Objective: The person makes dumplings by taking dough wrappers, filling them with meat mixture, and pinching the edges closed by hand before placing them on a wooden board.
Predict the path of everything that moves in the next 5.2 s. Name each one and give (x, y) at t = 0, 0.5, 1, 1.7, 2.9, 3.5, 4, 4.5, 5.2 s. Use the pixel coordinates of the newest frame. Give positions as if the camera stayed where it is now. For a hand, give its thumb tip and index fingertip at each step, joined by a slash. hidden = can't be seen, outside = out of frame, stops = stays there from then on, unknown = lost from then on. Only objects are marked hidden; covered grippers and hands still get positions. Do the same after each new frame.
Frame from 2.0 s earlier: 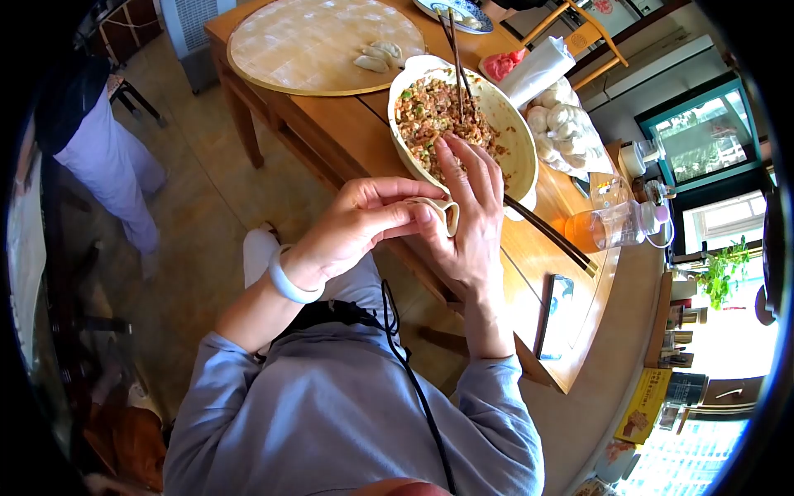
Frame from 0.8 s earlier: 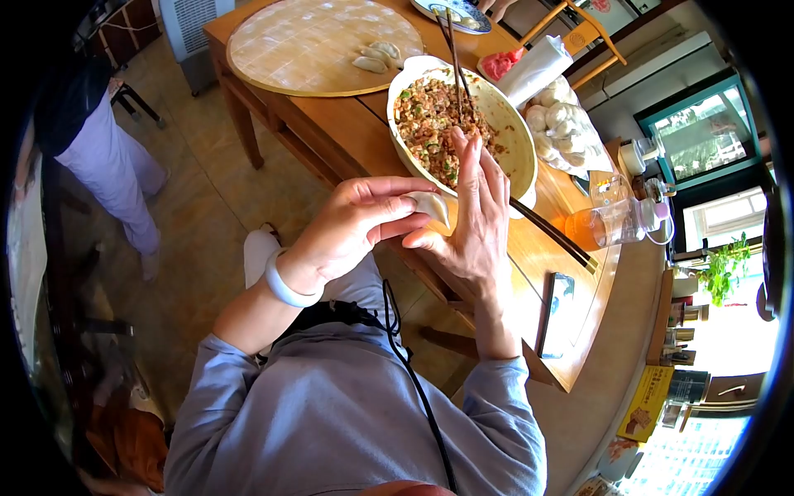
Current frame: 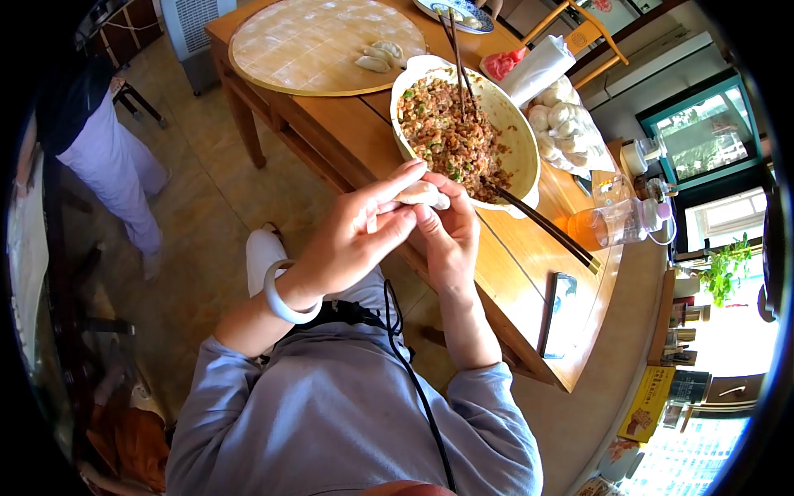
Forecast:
folded dumpling: (419, 196) (407, 217) (414, 216) (409, 205) (334, 63) (357, 68) (346, 70) (353, 68) hidden
left hand: (415, 219)/(425, 169) (426, 225)/(427, 145) (412, 211)/(419, 164) (380, 215)/(383, 130) (231, 123)/(289, 112) (207, 160)/(252, 144) (217, 152)/(266, 134) (223, 166)/(267, 151) (236, 168)/(271, 157)
right hand: (421, 209)/(427, 174) (414, 232)/(392, 201) (407, 225)/(395, 194) (407, 213)/(401, 185) (338, 64)/(338, 57) (361, 67)/(362, 61) (386, 28)/(387, 20) (359, 72)/(360, 56) (355, 62)/(355, 61)

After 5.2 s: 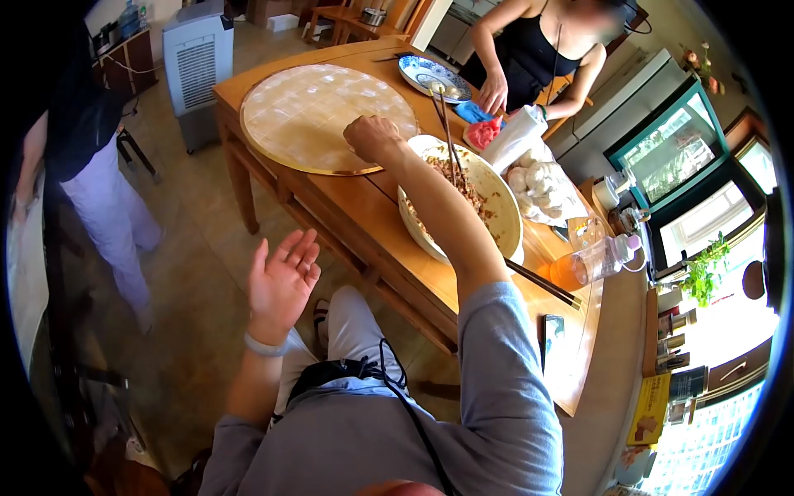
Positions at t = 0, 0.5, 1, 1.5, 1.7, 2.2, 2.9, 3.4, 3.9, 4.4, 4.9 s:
left hand: (266, 241)/(298, 233) (271, 244)/(301, 238) (270, 248)/(299, 242) (266, 252)/(296, 245) (265, 252)/(294, 245) (242, 286)/(265, 275) (235, 397)/(244, 395) (206, 371)/(212, 366) (176, 309)/(190, 303) (52, 350)/(57, 318) unknown
right hand: (360, 143)/(360, 141) (360, 141)/(354, 140) (365, 133)/(350, 127) (367, 141)/(363, 139) (366, 141)/(366, 139) (253, 183)/(251, 172) (348, 304)/(343, 299) (310, 308)/(305, 306) (242, 253)/(238, 248) (67, 351)/(71, 350) (27, 291)/(31, 288)

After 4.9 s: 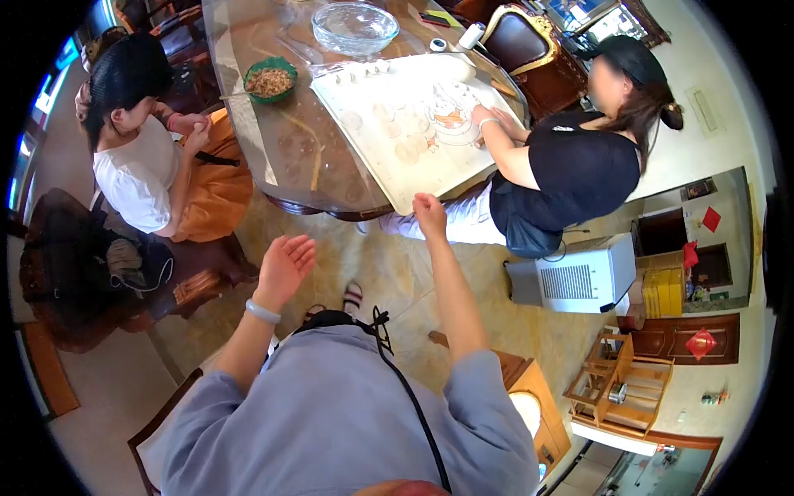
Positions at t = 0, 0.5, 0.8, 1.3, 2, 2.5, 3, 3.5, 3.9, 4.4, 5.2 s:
round dough wrapper: (407, 151) (407, 151) (406, 156) (406, 152) (410, 144) (406, 149) (372, 160) (357, 166) (357, 168) (360, 162) (359, 159)
bunch of dough wrappers: hidden hidden hidden hidden hidden hidden (413, 116) (411, 122) (415, 130) stops
left hand: (285, 236)/(304, 237) (261, 231)/(274, 226) (303, 185)/(315, 182) (335, 164)/(344, 163) (322, 168)/(332, 166) (352, 156)/(361, 159) (355, 146)/(378, 144) (339, 154)/(361, 151) (338, 156)/(360, 152) (343, 149)/(365, 148) (342, 147)/(363, 145)
right hand: (414, 199)/(415, 197) (406, 152)/(419, 152) (403, 154)/(417, 149) (411, 150)/(416, 148) (411, 147)/(420, 140) (408, 148)/(412, 145) (419, 112)/(420, 114) (412, 110)/(420, 108) (412, 120)/(417, 118) (418, 130)/(427, 127) (419, 129)/(425, 124)

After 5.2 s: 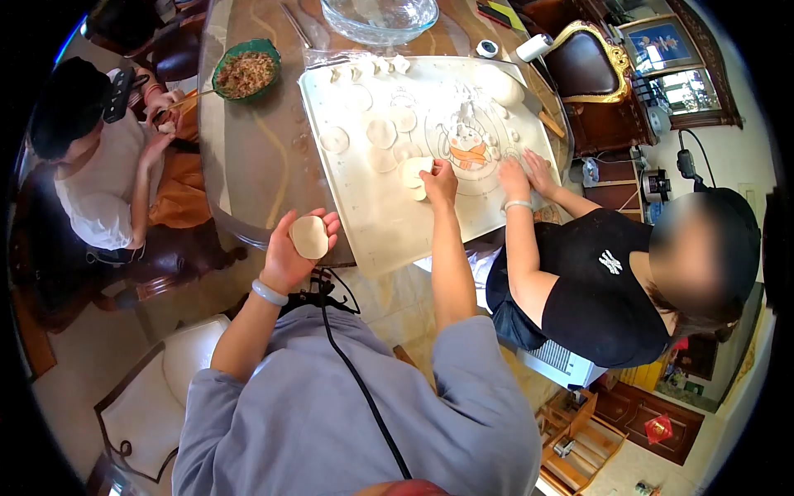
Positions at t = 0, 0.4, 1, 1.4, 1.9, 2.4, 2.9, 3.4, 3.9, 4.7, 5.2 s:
round dough wrapper: (309, 237) (321, 235) (347, 332) (353, 441) (356, 464) (365, 486) (386, 494) (411, 486) (380, 495) hidden hidden
bunch of dough wrappers: (417, 176) (414, 167) (360, 335) (366, 451) outside (405, 476) (407, 473) (407, 473) (407, 473) hidden hidden
left hand: (294, 211)/(324, 209) (307, 208)/(336, 210) (361, 312)/(380, 328) (375, 429)/(378, 442) (371, 453)/(372, 464) (376, 475)/(379, 484) (400, 489)/(397, 495) (415, 481)/(418, 473) (355, 431)/(358, 423) (216, 419)/(234, 430) (182, 485)/(191, 492)
right hand: (422, 171)/(432, 163) (421, 169)/(419, 155) (356, 349)/(366, 321) (362, 460)/(378, 448) outside (401, 483)/(405, 481) (390, 493)/(396, 488) (404, 486)/(412, 488) outside (303, 476)/(320, 483) (295, 476)/(313, 483)

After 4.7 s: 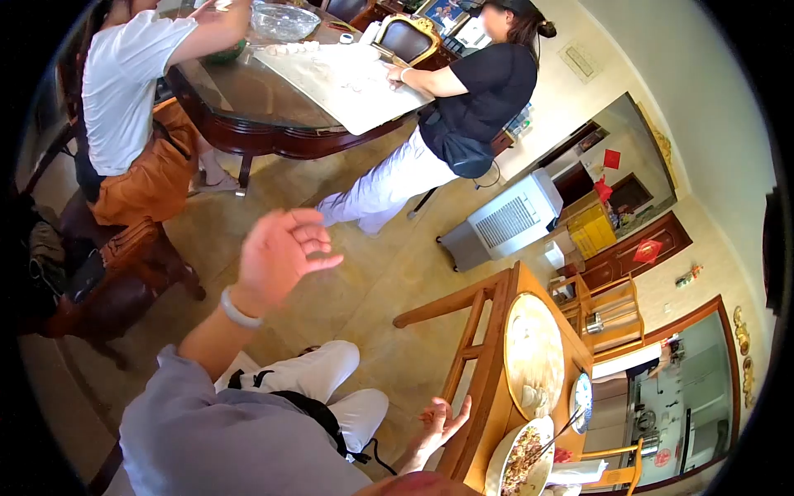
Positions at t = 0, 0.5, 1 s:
left hand: (278, 210)/(317, 215) (224, 277)/(275, 364) (146, 235)/(206, 325)

